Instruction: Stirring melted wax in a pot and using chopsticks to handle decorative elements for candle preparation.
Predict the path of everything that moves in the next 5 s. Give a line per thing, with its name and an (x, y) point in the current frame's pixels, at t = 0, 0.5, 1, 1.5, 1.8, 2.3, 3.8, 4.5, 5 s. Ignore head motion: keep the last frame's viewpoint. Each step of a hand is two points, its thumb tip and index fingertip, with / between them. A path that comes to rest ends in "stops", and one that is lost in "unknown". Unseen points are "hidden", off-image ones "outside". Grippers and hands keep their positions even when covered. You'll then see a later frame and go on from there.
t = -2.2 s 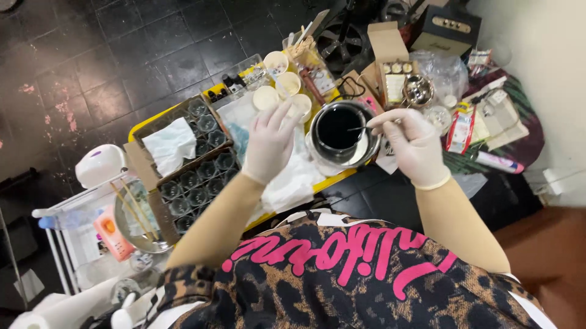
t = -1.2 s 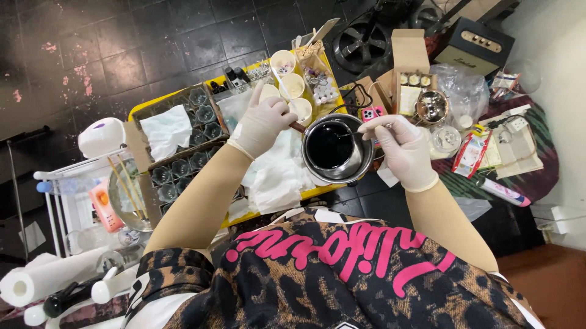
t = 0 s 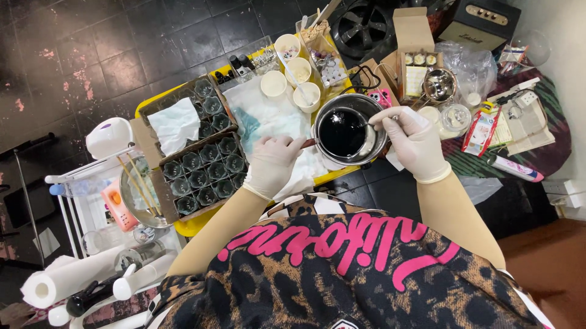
long thin metal stirring spoon: (368, 123) (340, 138) (362, 134) (359, 120) (355, 135) (371, 130) (367, 127) (371, 138) (368, 134)
right hand: (384, 120)/(375, 120) (347, 138)/(339, 138) (372, 124)/(365, 126) (371, 119)/(364, 120) (376, 124)/(368, 127) (396, 119)/(387, 123) (416, 108)/(406, 109) (404, 124)/(395, 125) (410, 121)/(401, 121)

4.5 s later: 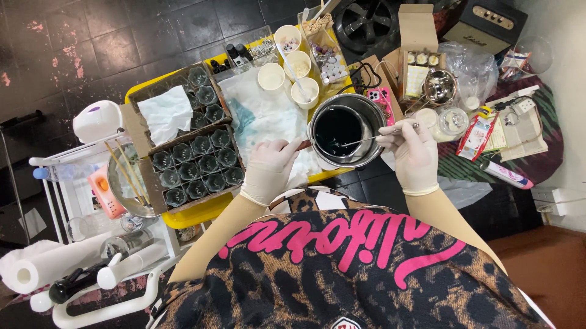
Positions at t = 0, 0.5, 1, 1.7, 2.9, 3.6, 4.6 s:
long thin metal stirring spoon: (374, 138) (371, 134) (376, 121) (349, 124) (336, 141) (341, 153) (363, 127)
right hand: (408, 125)/(399, 126) (414, 122)/(405, 122) (415, 122)/(408, 122) (363, 131)/(356, 129) (351, 143)/(343, 144) (345, 155)/(341, 154) (370, 121)/(364, 117)

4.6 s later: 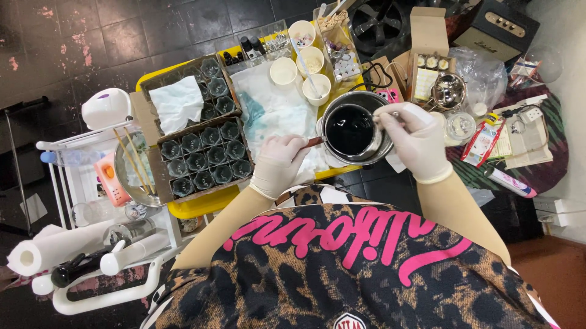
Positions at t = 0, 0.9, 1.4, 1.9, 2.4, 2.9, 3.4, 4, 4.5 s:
long thin metal stirring spoon: (375, 124) (365, 146) (378, 136) (368, 131) (359, 128) (355, 140) (379, 141) (374, 122) (361, 135)
right hand: (383, 118)/(376, 114) (368, 146)/(362, 145) (387, 129)/(380, 127) (375, 134)/(372, 131) (368, 134)/(362, 133) (368, 143)/(361, 144) (391, 136)/(385, 135) (383, 129)/(378, 126) (379, 134)/(371, 135)

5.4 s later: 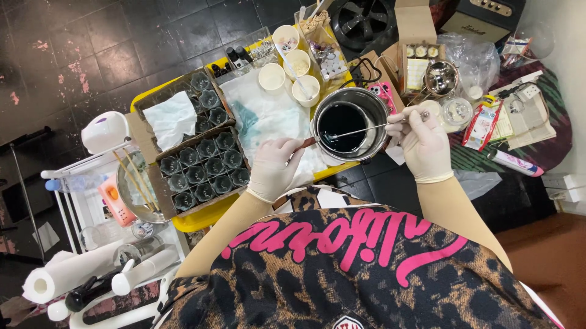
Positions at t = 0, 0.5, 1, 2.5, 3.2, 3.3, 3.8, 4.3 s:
long thin metal stirring spoon: (375, 127) (384, 113) (381, 118) (349, 119) (333, 132) (335, 120) (355, 142) (337, 113)
right hand: (417, 112)/(407, 112) (435, 106)/(426, 103) (409, 114)/(402, 112) (354, 120)/(346, 119) (334, 135)/(327, 131) (336, 122)/(330, 119) (359, 136)/(352, 136) (340, 116)/(335, 111)

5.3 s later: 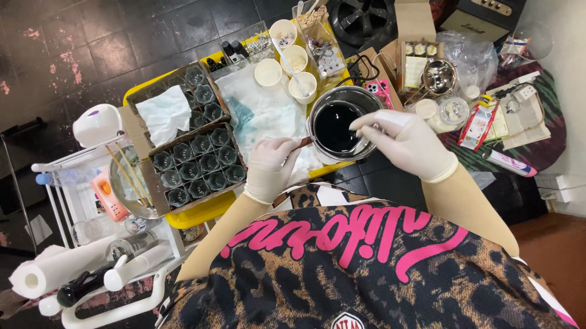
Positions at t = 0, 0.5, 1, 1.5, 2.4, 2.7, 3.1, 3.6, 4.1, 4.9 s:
long thin metal stirring spoon: (358, 132) (351, 116) (344, 138) (357, 142) (346, 142) (361, 117) (348, 139) (368, 137) (357, 123) (367, 131)
right hand: (364, 132)/(354, 128) (359, 119)/(351, 116) (351, 137)/(342, 134) (364, 136)/(355, 134) (350, 139)/(341, 136) (372, 119)/(365, 114) (358, 137)/(350, 136) (377, 134)/(371, 134) (366, 131)/(360, 127) (377, 133)/(369, 129)

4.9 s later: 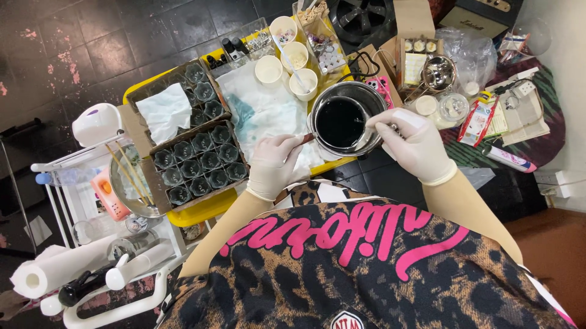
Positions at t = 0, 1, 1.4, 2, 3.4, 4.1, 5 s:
long thin metal stirring spoon: (369, 126) (350, 137) (368, 120) (347, 114) (346, 108) (344, 111) (360, 121)
right hand: (379, 128)/(371, 125) (362, 140)/(354, 138) (377, 123)/(371, 119) (352, 118)/(345, 116) (347, 110)/(343, 104) (348, 113)/(344, 110) (364, 120)/(358, 118)

